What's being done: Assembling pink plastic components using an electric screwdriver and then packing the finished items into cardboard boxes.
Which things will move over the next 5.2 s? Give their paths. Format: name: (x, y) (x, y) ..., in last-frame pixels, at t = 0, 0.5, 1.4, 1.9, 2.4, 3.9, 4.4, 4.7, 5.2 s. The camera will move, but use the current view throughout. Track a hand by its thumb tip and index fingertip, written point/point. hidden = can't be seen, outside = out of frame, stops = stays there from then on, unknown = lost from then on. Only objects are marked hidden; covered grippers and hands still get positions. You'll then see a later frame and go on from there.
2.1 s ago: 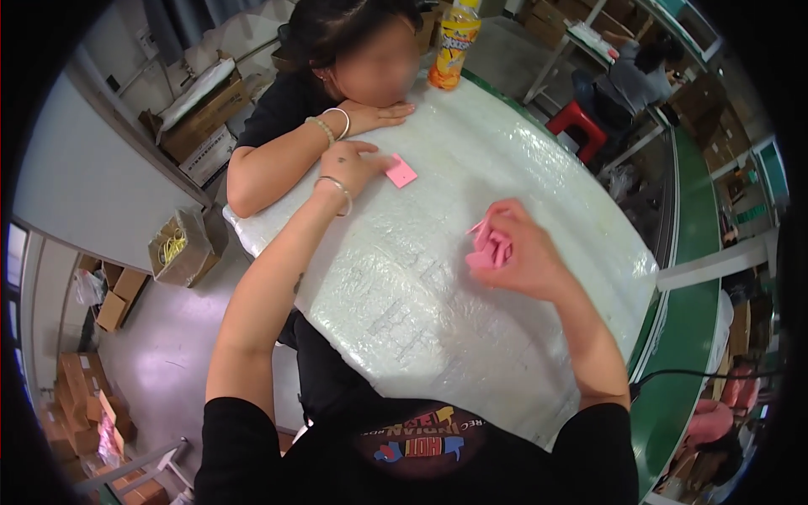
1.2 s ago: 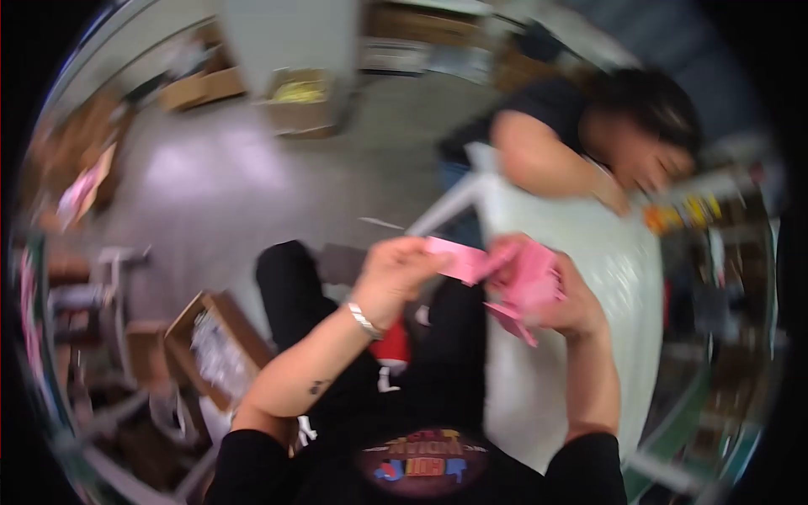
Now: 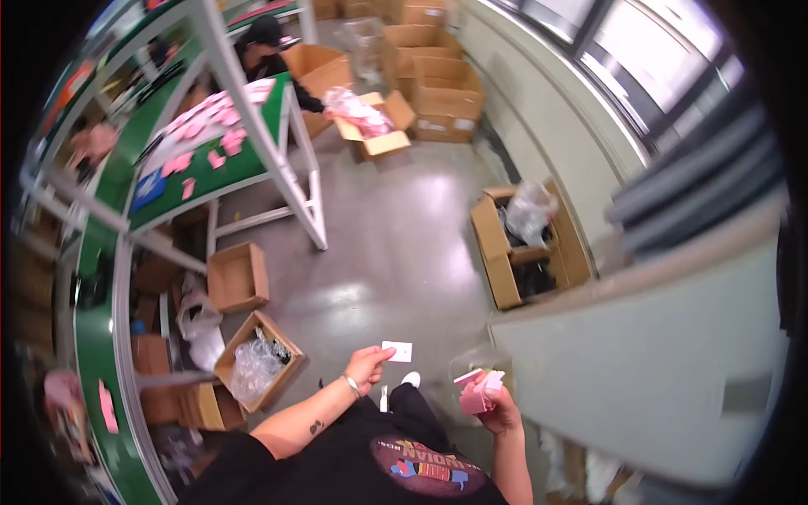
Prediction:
flat pink rectangular plastic plate: (398, 351) (376, 212) (309, 87) (298, 68) (337, 78) (354, 99) (348, 100) (332, 70) (249, 91)
bunch of pink plastic parts: (480, 390) (489, 173) (387, 24) (368, 48) (339, 62) hidden hidden hidden hidden
small pink plastic piece: hidden hidden (360, 35) hidden hidden (362, 129) (354, 119) (324, 71) (292, 82)
left hand: (396, 350)/(389, 356) (369, 204)/(366, 210) (308, 84)/(308, 85) (295, 64)/(296, 65) (333, 74)/(334, 73) (350, 97)/(347, 95) (345, 96)/(345, 96) (329, 66)/(332, 66) (307, 88)/(306, 82)
right hand: (492, 394)/(481, 384) (500, 164)/(488, 163) (392, 18)/(383, 22) (366, 44)/(363, 52) (338, 58)/(333, 65) (365, 124)/(366, 126) (352, 112)/(354, 115) (329, 63)/(327, 66) (252, 83)/(252, 87)

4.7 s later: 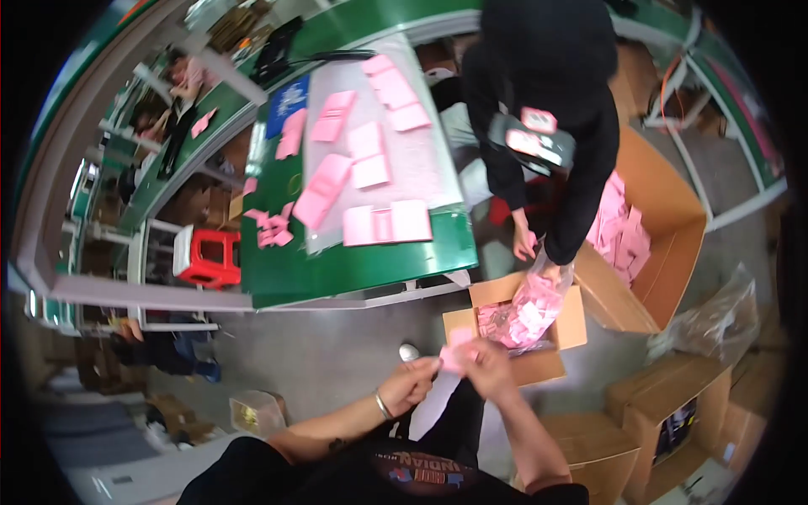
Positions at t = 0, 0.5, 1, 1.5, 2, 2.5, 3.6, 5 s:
flat pink rectangular plastic plate: (454, 359) (367, 176) (352, 135) (362, 145) (362, 145) (362, 145) hidden hidden
small pink plastic piece: (461, 337) (414, 265) (371, 201) (338, 151) (338, 151) (338, 151) hidden hidden
left hand: (432, 363)/(440, 367) (251, 353)/(252, 353) (242, 350)/(243, 346) (262, 166)/(264, 166) (267, 108)/(276, 110) (250, 104)/(257, 105) (236, 437)/(234, 430) (136, 341)/(138, 341)
right hand: (459, 357)/(457, 350) (366, 179)/(383, 174) (349, 133)/(365, 124) (434, 196)/(436, 193) (441, 201)/(442, 200) (444, 203)/(443, 199) (280, 383)/(285, 375) (143, 301)/(146, 298)

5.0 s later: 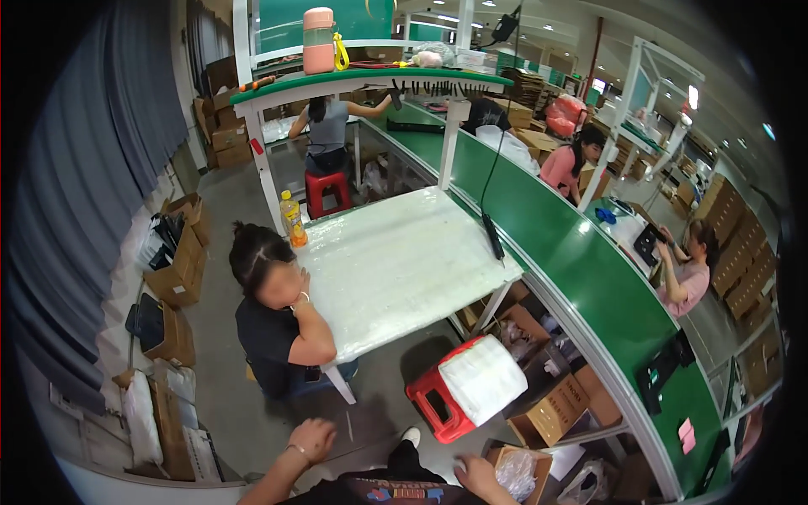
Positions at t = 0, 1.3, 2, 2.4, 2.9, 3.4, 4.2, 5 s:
left hand: (332, 440)/(332, 434) (376, 365)/(380, 370) (363, 319)/(359, 325) (374, 319)/(372, 323) (384, 316)/(381, 322) (384, 308)/(382, 313) stops
right hand: (455, 469)/(459, 465) (385, 359)/(386, 364) (369, 308)/(367, 310) (376, 308)/(375, 311) (386, 306)/(386, 308) stops

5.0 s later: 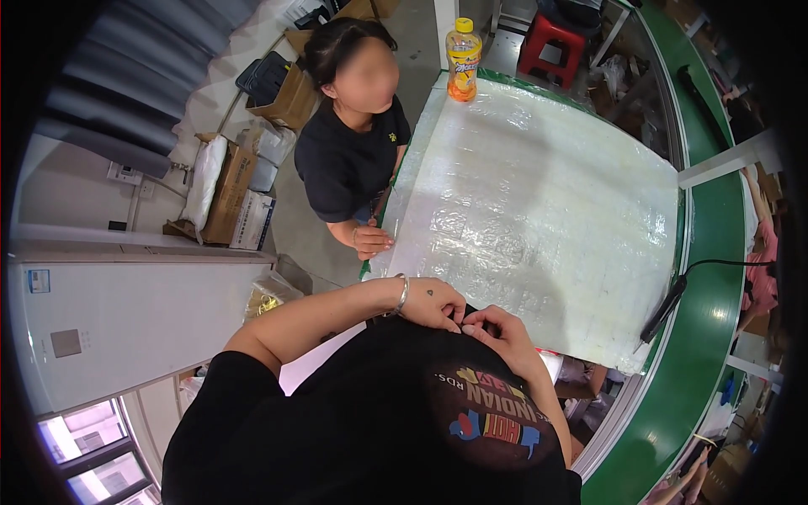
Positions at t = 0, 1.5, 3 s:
left hand: (454, 332)/(452, 321) (339, 373)/(333, 382) (343, 389)/(343, 382)

